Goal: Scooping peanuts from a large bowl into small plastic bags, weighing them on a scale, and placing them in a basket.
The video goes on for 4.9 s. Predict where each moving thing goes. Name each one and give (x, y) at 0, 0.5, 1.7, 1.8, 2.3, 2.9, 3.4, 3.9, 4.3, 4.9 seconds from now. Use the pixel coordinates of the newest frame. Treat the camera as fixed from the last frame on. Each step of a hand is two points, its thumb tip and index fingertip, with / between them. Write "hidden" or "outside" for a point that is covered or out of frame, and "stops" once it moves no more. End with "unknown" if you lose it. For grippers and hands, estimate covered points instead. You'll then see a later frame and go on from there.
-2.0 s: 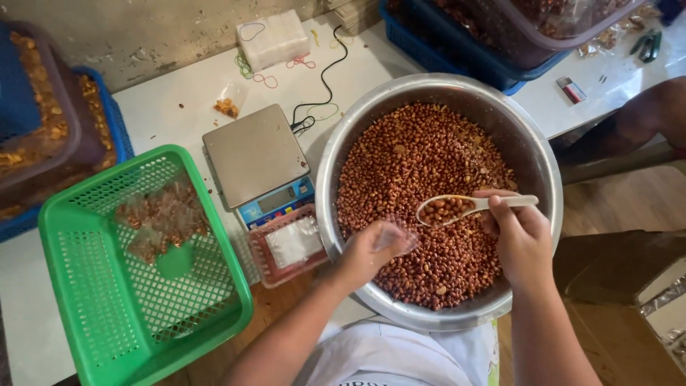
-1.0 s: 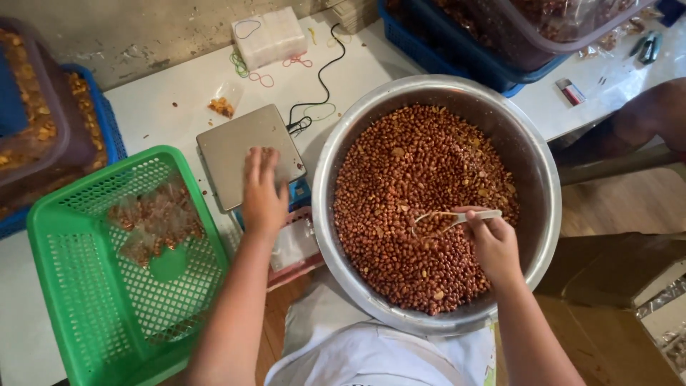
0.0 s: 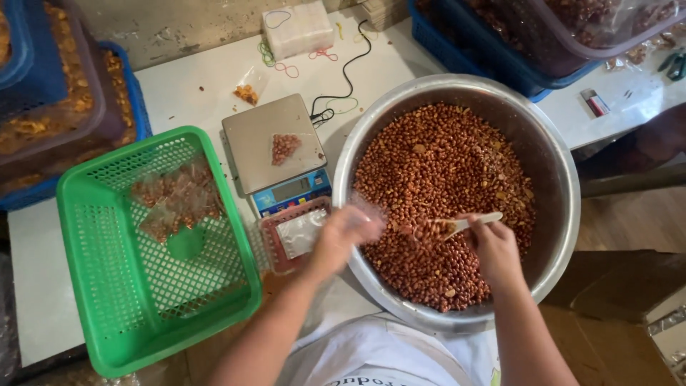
white plastic spoon: (459, 224) (471, 212) (492, 216) (489, 216) (466, 223) (475, 224) (482, 207) (468, 207) (469, 213) (474, 209)
small clear peanut bag: (285, 148) (285, 148) (396, 224) (411, 247) (390, 236) (260, 162) (220, 237) (220, 225) stops
small clear peanut bag: (364, 220) (417, 230) (260, 134) (260, 134) (260, 134) (266, 160) (213, 229) hidden hidden hidden
small clear peanut bag: hidden hidden hidden hidden hidden hidden hidden hidden (313, 229) (379, 219)
left hand: (374, 226)/(370, 226) (424, 251)/(419, 228) (410, 237)/(399, 227) (415, 266)/(429, 228) (392, 216)/(400, 218) (254, 150)/(244, 136) (196, 209)/(210, 205) (311, 251)/(309, 234) (304, 221)/(305, 221) (385, 222)/(387, 226)
right hand: (474, 219)/(467, 226) (489, 227)/(471, 225) (517, 215)/(502, 208) (515, 222)/(499, 212) (478, 224)/(472, 219) (495, 223)/(487, 214) (504, 205)/(497, 198) (465, 203)/(459, 211) (488, 203)/(479, 207) (493, 200)/(481, 199)

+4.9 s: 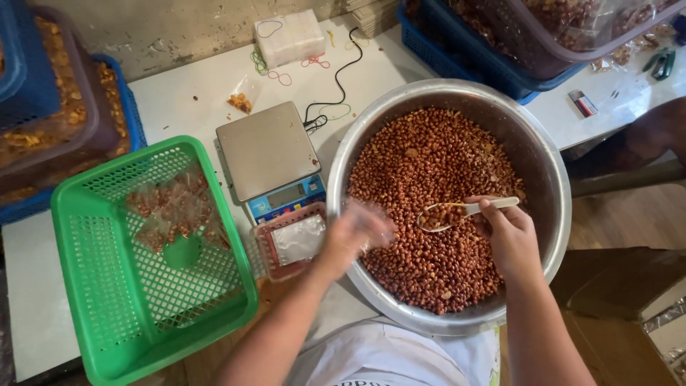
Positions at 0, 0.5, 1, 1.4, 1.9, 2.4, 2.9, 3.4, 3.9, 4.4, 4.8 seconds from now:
white plastic spoon: (465, 210) (469, 183) (459, 219) (458, 219) (456, 220) (459, 221) (461, 212) (458, 217) (510, 228) (508, 226) (516, 233)
small clear peanut bag: (371, 223) (407, 226) (283, 160) (274, 156) (274, 156) (274, 156) (274, 156) (274, 156) (274, 156) (306, 160) (395, 235)
small clear peanut bag: hidden hidden hidden hidden (289, 207) (302, 234) (385, 230) (406, 235) (259, 146) (250, 145) (250, 145)
left hand: (378, 226)/(380, 229) (415, 244)/(415, 215) (293, 151)/(295, 146) (297, 255)/(302, 233) (295, 195)/(298, 198) (306, 254)/(304, 234) (399, 239)/(395, 237) (411, 255)/(416, 225) (271, 137)/(277, 134) (288, 155)/(288, 150) (391, 214)/(397, 210)
right hand: (484, 201)/(472, 200) (493, 192)/(479, 194) (468, 214)/(457, 216) (478, 208)/(465, 211) (478, 211)/(467, 214) (481, 213)/(470, 211) (486, 208)/(476, 206) (483, 237)/(461, 224) (537, 234)/(525, 227) (535, 232)/(524, 223) (544, 238)/(532, 231)

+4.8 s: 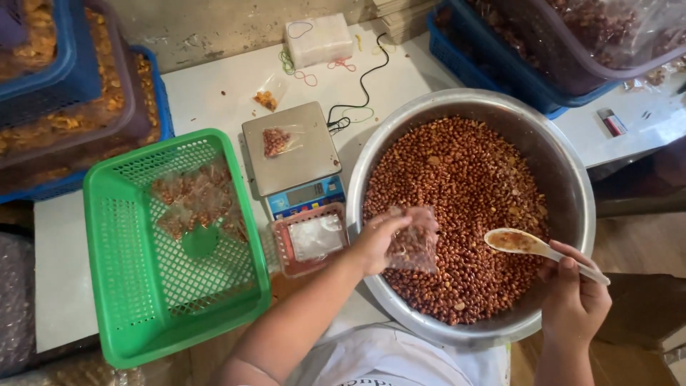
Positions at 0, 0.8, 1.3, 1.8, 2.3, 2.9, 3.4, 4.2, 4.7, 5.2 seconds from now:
white plastic spoon: (539, 248) (511, 265) (509, 258) (544, 265) (500, 272) (495, 241) (488, 234) (535, 246) (534, 250) (544, 257)
small clear peanut bag: (413, 240) (302, 202) (302, 202) (302, 202) (302, 202) (302, 202) (302, 202) (302, 202) (252, 208) (267, 186)
small clear peanut bag: (278, 142) (276, 142) (266, 188) (229, 246) (222, 238) stops
small clear peanut bag: hidden hidden hidden hidden hidden (391, 238) (432, 248) (285, 153) stops
left hand: (411, 220)/(417, 216) (295, 164)/(300, 148) (245, 185)/(232, 172) (204, 226)/(213, 222) (316, 255)/(320, 245) (402, 245)/(399, 244) (435, 270)/(437, 245) (291, 194)/(284, 192) (241, 199)/(239, 183) (297, 179)/(300, 147)
right hand: (568, 255)/(556, 247) (530, 263)/(518, 259) (531, 256)/(519, 250) (567, 265)/(559, 255) (511, 265)/(497, 263) (520, 237)/(505, 238) (501, 249)/(482, 242) (562, 252)/(551, 245) (562, 256)/(550, 247) (572, 264)/(559, 254)

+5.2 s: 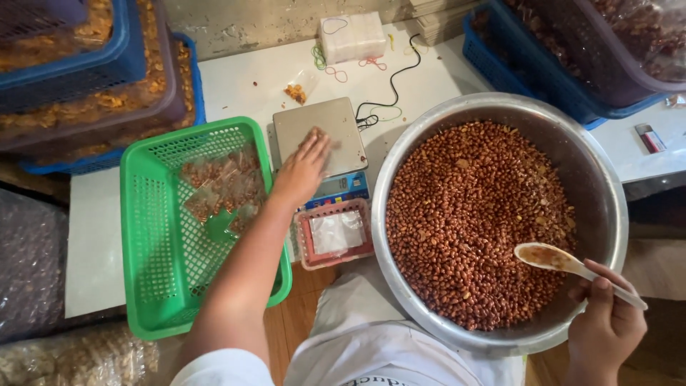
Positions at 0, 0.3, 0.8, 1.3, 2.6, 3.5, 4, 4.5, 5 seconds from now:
white plastic spoon: (573, 266) (567, 266) (575, 273) (555, 276) (553, 279) (553, 280) (542, 270) (525, 264) (553, 258)
small clear peanut bag: (298, 173) (310, 159) (310, 159) (310, 159) (436, 247) (407, 221) (331, 144) (325, 150) (325, 150)
small clear peanut bag: (318, 145) (356, 140) (444, 254) (409, 194) (330, 130) (330, 130) (330, 130) (469, 238) (474, 260)
left hand: (326, 170)/(331, 139) (362, 137)/(345, 115) (444, 245)/(452, 229) (402, 176)/(418, 179) (437, 235)/(447, 225) (407, 201)/(420, 216) (347, 128)/(342, 115) (458, 260)/(467, 228) (465, 287)/(475, 252)
right hand: (603, 276)/(590, 264) (595, 276)/(583, 266) (606, 284)/(595, 275) (575, 288)/(566, 277) (580, 285)/(568, 276) (579, 285)/(566, 275) (568, 275)/(554, 267) (544, 267)/(532, 260) (582, 266)/(567, 257)

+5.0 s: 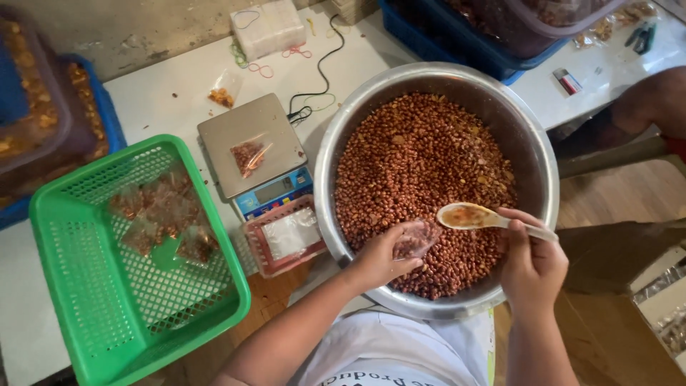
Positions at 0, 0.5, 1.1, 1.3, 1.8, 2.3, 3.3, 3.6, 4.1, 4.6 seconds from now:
white plastic spoon: (490, 219) (508, 223) (493, 214) (495, 216) (501, 226) (478, 226) (469, 195) (483, 181) (450, 224) (459, 209)
small clear peanut bag: (250, 157) (245, 158) (189, 233) (188, 248) (166, 263) stops
small clear peanut bag: (415, 239) (262, 184) (171, 245) (175, 257) hidden hidden hidden hidden hidden hidden
small clear peanut bag: hidden hidden hidden hidden hidden (294, 228) (414, 222) (413, 215) (268, 155) (259, 151)
left hand: (420, 264)/(423, 226) (280, 170)/(282, 163) (174, 229)/(170, 226) (154, 244)/(162, 244) (295, 251)/(296, 231) (283, 222)/(283, 223) (422, 241)/(414, 231) (426, 235)/(421, 203) (275, 149)/(278, 143) (298, 251)/(295, 232)
right hand: (515, 220)/(503, 214) (532, 222)/(521, 216) (527, 213)/(510, 207) (527, 216)/(510, 210) (516, 247)/(499, 231) (499, 222)/(486, 221) (487, 191)/(469, 187) (512, 176)/(494, 175) (455, 221)/(445, 221) (477, 200)/(465, 201)

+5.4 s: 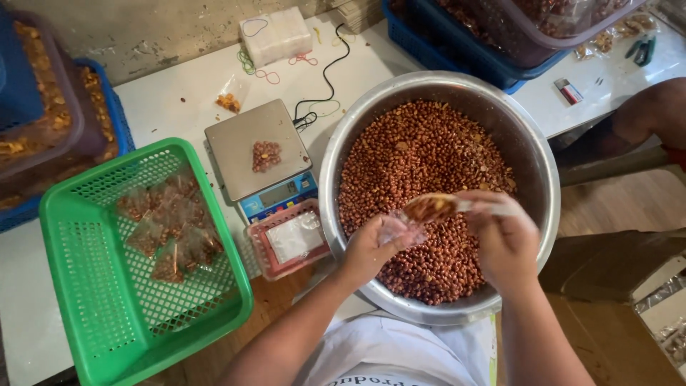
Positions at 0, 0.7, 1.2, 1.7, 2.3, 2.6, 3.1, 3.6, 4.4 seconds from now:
white plastic spoon: (454, 206) (488, 205) (501, 210) (505, 194) (474, 221) (460, 224) (457, 212) (446, 208) (499, 210)
small clear peanut bag: (266, 155) (266, 155) (267, 167) (158, 272) (157, 266) stops
small clear peanut bag: (399, 231) (298, 163) (240, 142) stops
small clear peanut bag: hidden hidden hidden hidden hidden hidden (347, 221) (407, 229) (264, 175)
left hand: (415, 242)/(407, 233) (312, 151)/(314, 148) (269, 160)/(272, 155) (184, 282)/(154, 264) (263, 240)/(269, 227) (290, 252)/(297, 242) (348, 216)/(358, 214) (413, 250)/(412, 235) (272, 161)/(277, 155)
right hand: (481, 204)/(463, 199) (508, 199)/(500, 197) (514, 219)/(514, 195) (523, 182)/(517, 186) (479, 227)/(471, 217) (472, 217)/(462, 218) (478, 205)/(468, 205) (462, 204)/(449, 201) (522, 205)/(511, 202)

